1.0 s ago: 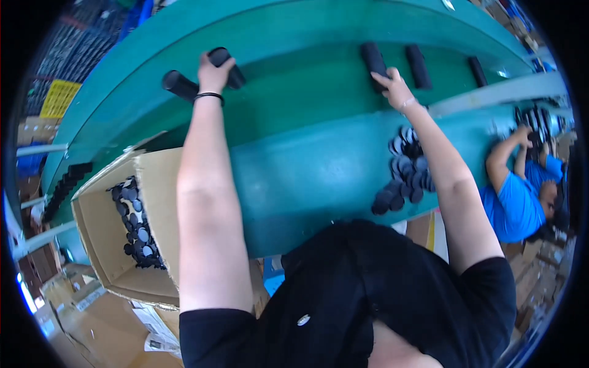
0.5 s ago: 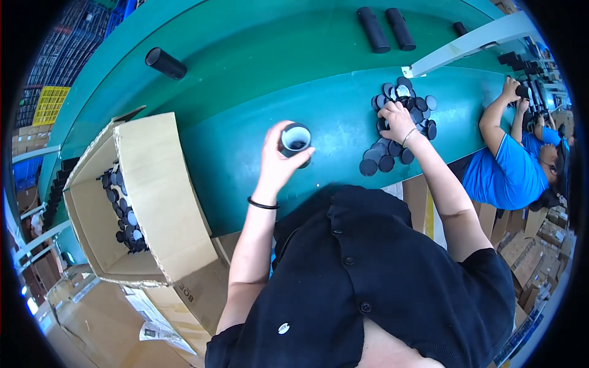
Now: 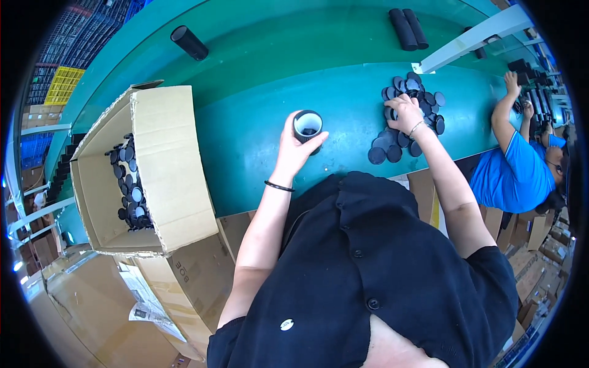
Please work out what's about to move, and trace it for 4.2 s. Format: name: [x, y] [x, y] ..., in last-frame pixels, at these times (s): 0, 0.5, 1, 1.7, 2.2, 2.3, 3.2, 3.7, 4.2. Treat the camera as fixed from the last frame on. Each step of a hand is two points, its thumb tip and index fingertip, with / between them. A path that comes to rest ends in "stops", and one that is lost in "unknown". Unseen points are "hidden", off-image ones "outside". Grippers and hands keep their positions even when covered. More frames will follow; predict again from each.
black cylindrical tube: [308, 129] [322, 137] [321, 137] [328, 140] [331, 141] stops
round black cap: [394, 113] [379, 115] [368, 120] [338, 132] [345, 132] [345, 132] [349, 134] stops
left hand: [326, 135]/[310, 115] [339, 149]/[324, 124] [340, 148]/[324, 123] [349, 148]/[333, 121] [353, 149]/[338, 121] [354, 149]/[339, 123] [357, 151]/[342, 124] stops
right hand: [392, 122]/[386, 105] [395, 114]/[369, 100] [387, 117]/[358, 101] [342, 148]/[332, 122] [345, 149]/[338, 127] [347, 149]/[338, 128] [357, 151]/[341, 129] stops

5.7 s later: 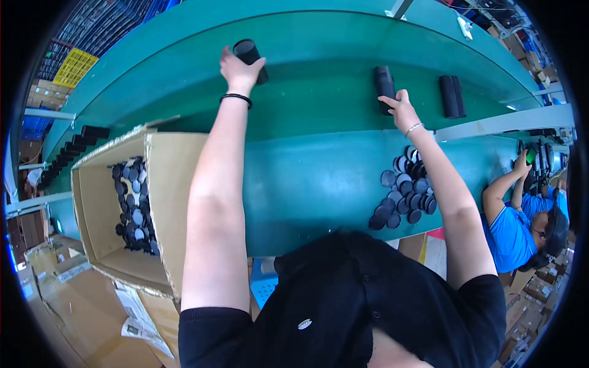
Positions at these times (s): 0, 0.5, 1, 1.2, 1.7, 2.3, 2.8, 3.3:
black cylindrical tube: [385, 89] [400, 94] stops
black cylindrical tube: [250, 61] [306, 128] [347, 243] [343, 256] [340, 248] [335, 252] [331, 253] [329, 254]
round black cap: hidden [387, 173] [355, 191] [354, 196] [347, 203] [354, 201] stops
left hand: [262, 59]/[231, 49] [312, 133]/[296, 106] [348, 226]/[348, 196] [349, 233]/[350, 201] [350, 216]/[341, 187] [356, 215]/[348, 186] [359, 214]/[349, 188] [361, 216]/[351, 189]
right hand: [394, 116]/[380, 100] [395, 177]/[390, 160] [361, 206]/[353, 181] [362, 210]/[352, 179] [351, 217]/[349, 188] [353, 219]/[349, 196] [357, 215]/[350, 196] [359, 217]/[349, 198]

